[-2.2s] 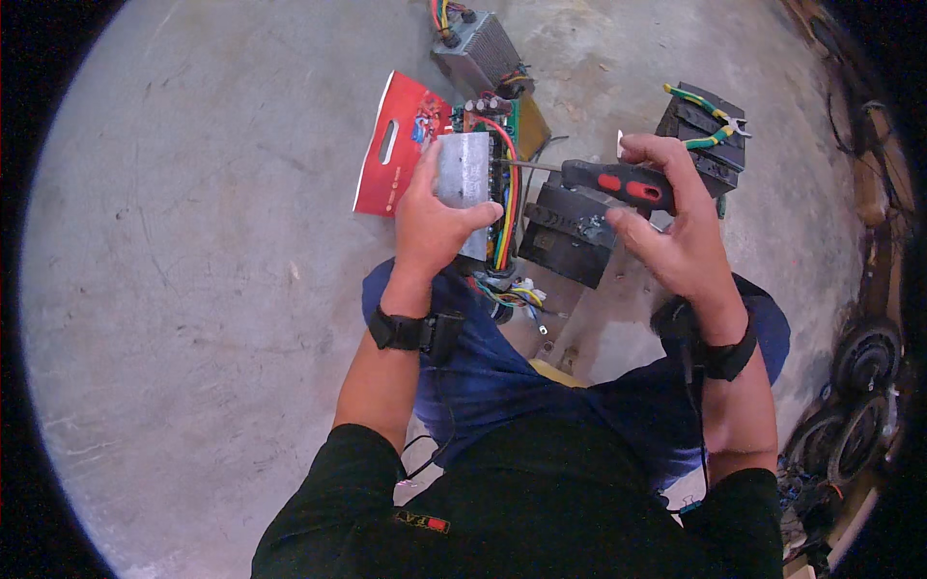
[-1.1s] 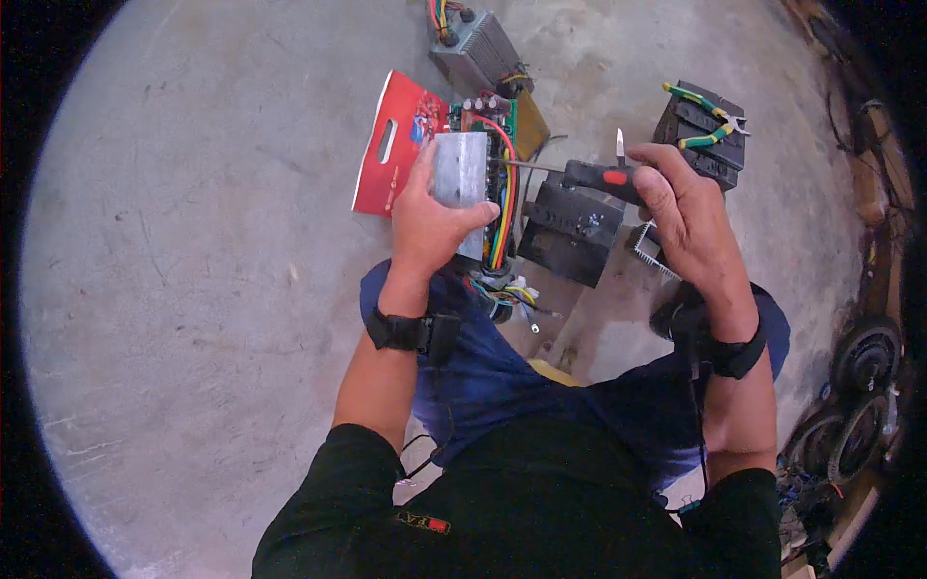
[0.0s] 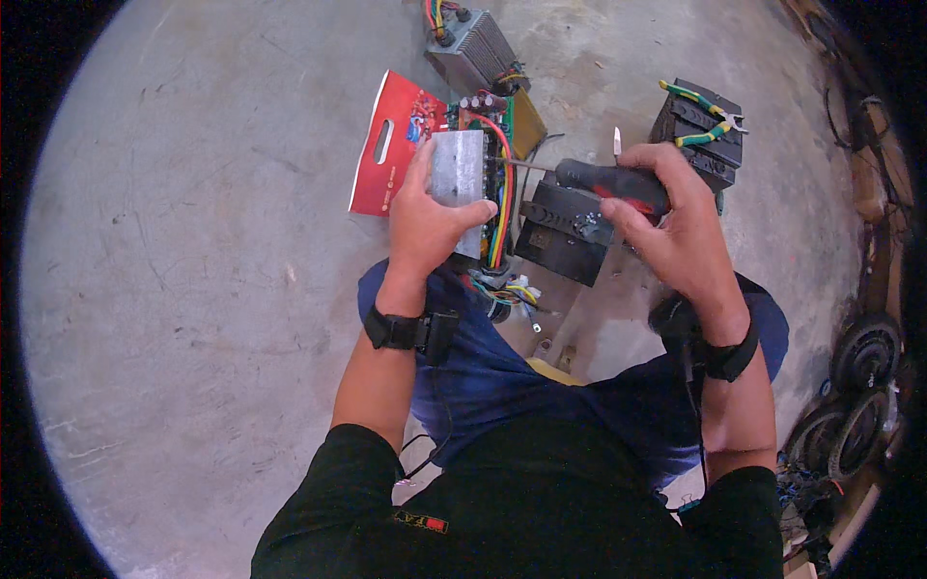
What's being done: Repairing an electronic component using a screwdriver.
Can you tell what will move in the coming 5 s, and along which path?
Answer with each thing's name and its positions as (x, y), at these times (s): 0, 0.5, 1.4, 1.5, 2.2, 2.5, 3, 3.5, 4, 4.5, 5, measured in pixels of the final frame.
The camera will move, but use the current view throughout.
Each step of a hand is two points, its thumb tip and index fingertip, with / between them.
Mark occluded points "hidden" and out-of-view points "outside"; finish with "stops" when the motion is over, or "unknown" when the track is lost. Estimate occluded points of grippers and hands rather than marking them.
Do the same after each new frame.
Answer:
circuit board with aluminum heat sink and colored wires: (474, 179) (474, 176) (474, 178) (473, 178) (475, 178) (474, 180) (475, 179) (471, 176) (472, 169) (458, 168) (461, 169)
black and red screwdriver: (577, 174) (575, 172) (574, 174) (574, 174) (573, 173) (572, 173) (578, 173) (574, 187) (568, 244) stops
left hand: (486, 207)/(432, 149) (488, 206)/(432, 148) (484, 206)/(428, 146) (481, 205)/(427, 142) (482, 206)/(430, 141) (486, 207)/(433, 148) (484, 207)/(431, 144) (481, 204)/(423, 138) (482, 223)/(427, 140) (475, 220)/(409, 142) (477, 222)/(415, 143)
right hand: (607, 209)/(626, 169) (604, 202)/(619, 163) (606, 206)/(619, 168) (605, 207)/(619, 170) (605, 207)/(618, 166) (601, 210)/(619, 166) (614, 199)/(628, 145) (613, 198)/(613, 185) (583, 283)/(596, 261) (573, 279)/(572, 272) (570, 262)/(567, 266)

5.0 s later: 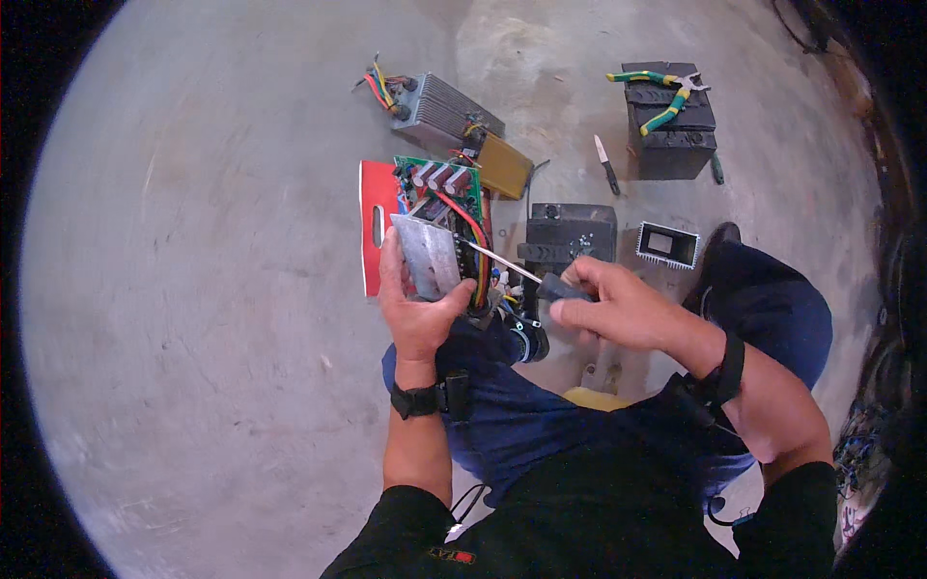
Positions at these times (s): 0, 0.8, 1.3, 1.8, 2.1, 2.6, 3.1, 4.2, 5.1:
circuit board with aluminum heat sink and colored wires: (442, 240) (442, 238) (444, 237) (444, 236) (446, 235) (447, 233) (447, 232) (445, 232) (462, 251)
black and red screwdriver: (550, 287) (549, 293) (552, 290) (554, 291) (554, 292) (553, 289) (551, 290) (544, 293) (534, 224)
left hand: (470, 284)/(395, 229) (471, 284)/(394, 226) (472, 284)/(395, 225) (472, 283)/(398, 223) (471, 281)/(398, 222) (471, 280)/(399, 222) (472, 280)/(400, 219) (469, 279)/(399, 219) (481, 274)/(428, 225)
right hand: (557, 299)/(563, 300) (560, 313)/(558, 300) (556, 312)/(568, 313) (556, 314)/(559, 297) (554, 306)/(555, 297) (556, 298)/(553, 297) (554, 297)/(551, 296) (551, 292)/(540, 301) (569, 225)/(574, 182)

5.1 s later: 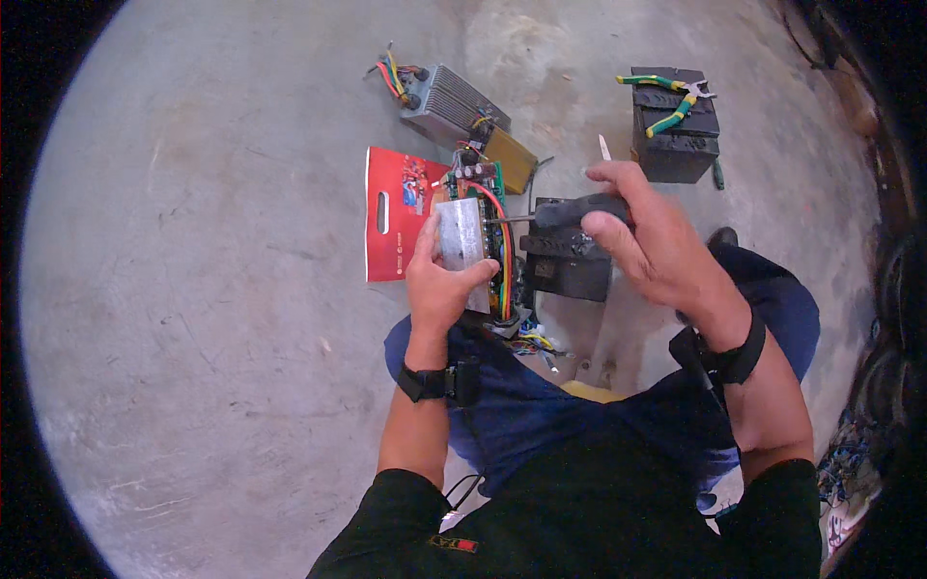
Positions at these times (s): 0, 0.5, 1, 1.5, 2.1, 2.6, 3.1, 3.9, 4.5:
right hand: (592, 216)/(595, 177) (599, 209)/(595, 169) (597, 208)/(589, 182) (605, 203)/(598, 185) (606, 197)/(600, 187) (603, 206)/(599, 176) (601, 221)/(596, 177) stops

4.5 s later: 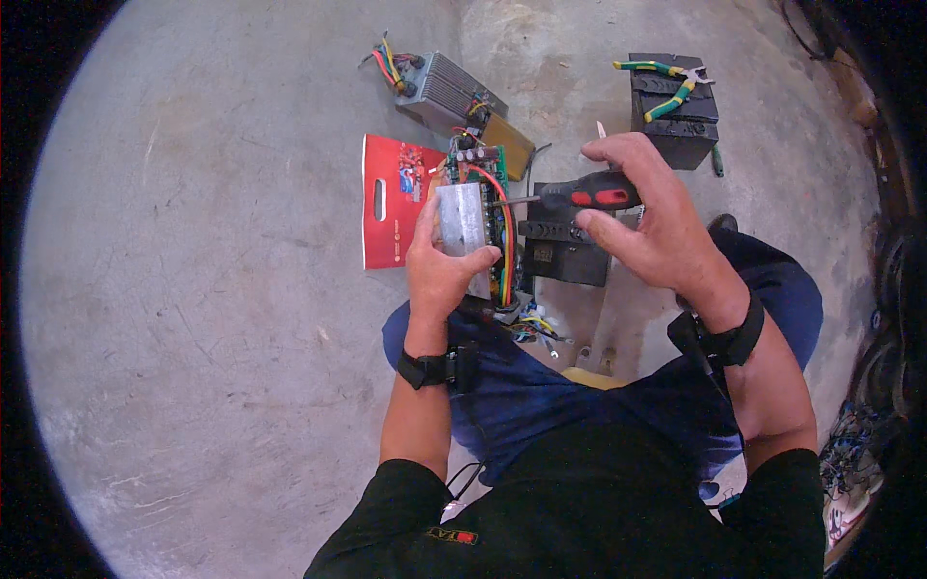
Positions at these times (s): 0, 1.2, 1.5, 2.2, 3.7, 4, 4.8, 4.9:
right hand: (593, 205)/(589, 152) (603, 210)/(594, 152) (590, 204)/(592, 156) (594, 203)/(591, 175) (594, 207)/(591, 155) (596, 209)/(591, 157) stops

